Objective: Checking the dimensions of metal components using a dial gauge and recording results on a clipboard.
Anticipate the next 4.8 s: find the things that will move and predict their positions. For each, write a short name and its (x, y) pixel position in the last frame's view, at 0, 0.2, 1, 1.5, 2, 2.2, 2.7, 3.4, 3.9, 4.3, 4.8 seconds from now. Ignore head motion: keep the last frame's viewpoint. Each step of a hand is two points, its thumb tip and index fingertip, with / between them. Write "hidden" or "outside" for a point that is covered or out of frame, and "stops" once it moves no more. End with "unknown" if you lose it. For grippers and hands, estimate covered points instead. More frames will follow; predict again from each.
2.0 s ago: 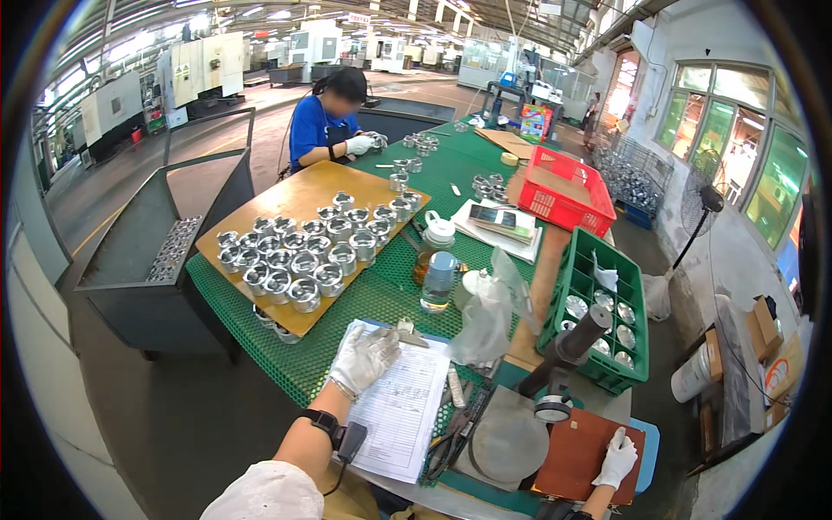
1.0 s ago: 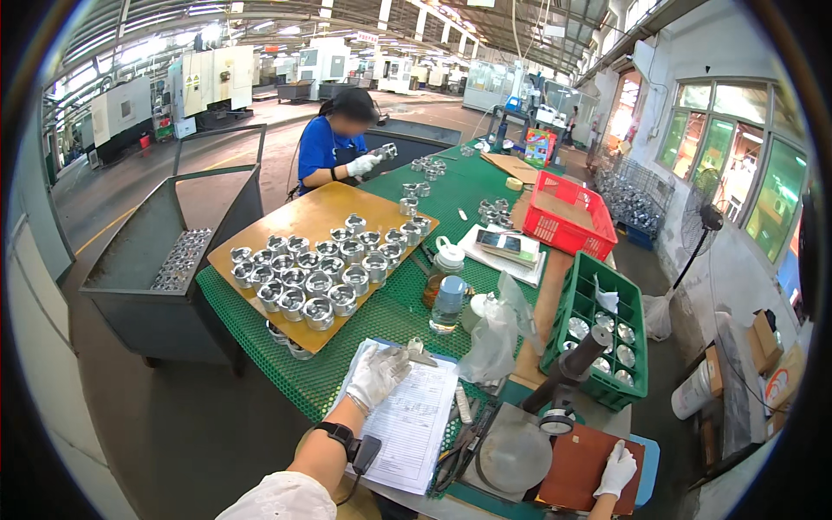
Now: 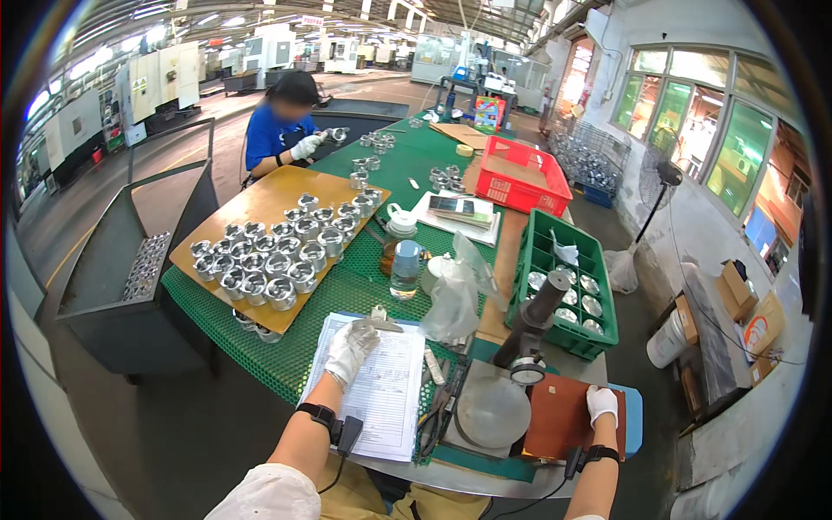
left hand: (348, 324)/(365, 323) (350, 325)/(364, 324) (353, 315)/(360, 316) (341, 309)/(348, 310) (340, 309)/(347, 309) (342, 311)/(349, 310) (355, 316)/(362, 316) (357, 316)/(365, 317) stops

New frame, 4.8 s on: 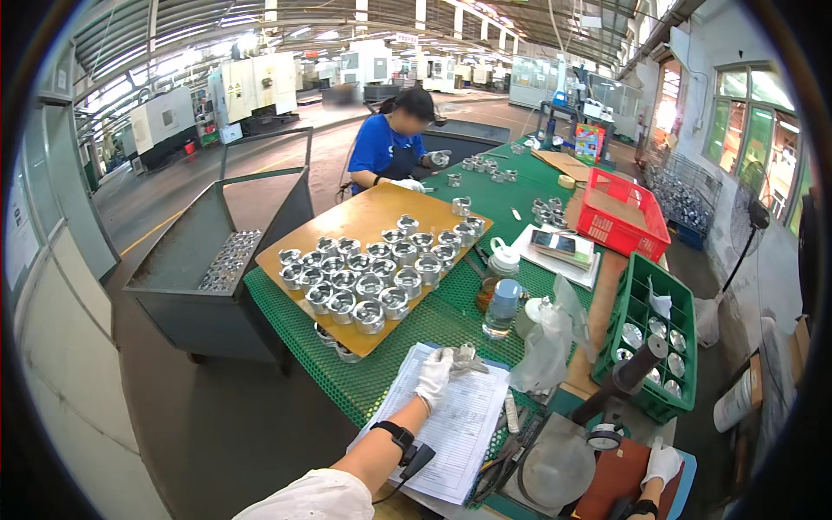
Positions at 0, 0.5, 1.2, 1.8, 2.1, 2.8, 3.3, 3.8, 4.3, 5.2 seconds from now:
left hand: (449, 350)/(455, 351) (444, 349)/(452, 350) (447, 349)/(453, 350) (448, 348)/(454, 351) (446, 350)/(452, 350) (430, 342)/(441, 344) (418, 337)/(443, 342) (418, 335)/(444, 340) (439, 344)/(450, 345) (457, 357)/(462, 354)

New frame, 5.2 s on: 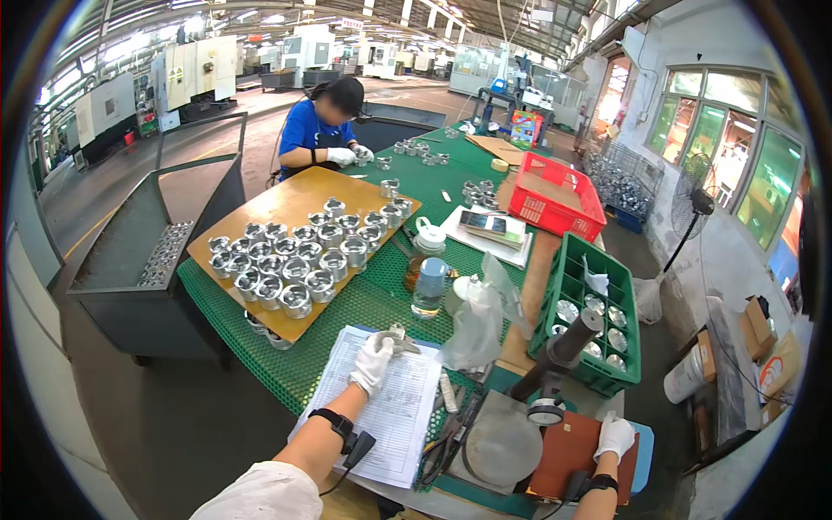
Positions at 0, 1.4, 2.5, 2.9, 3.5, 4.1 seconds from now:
left hand: (389, 339)/(394, 335) (390, 338)/(394, 336) (393, 339)/(397, 336) (392, 339)/(395, 336) (392, 339)/(396, 336) (393, 355)/(397, 334)

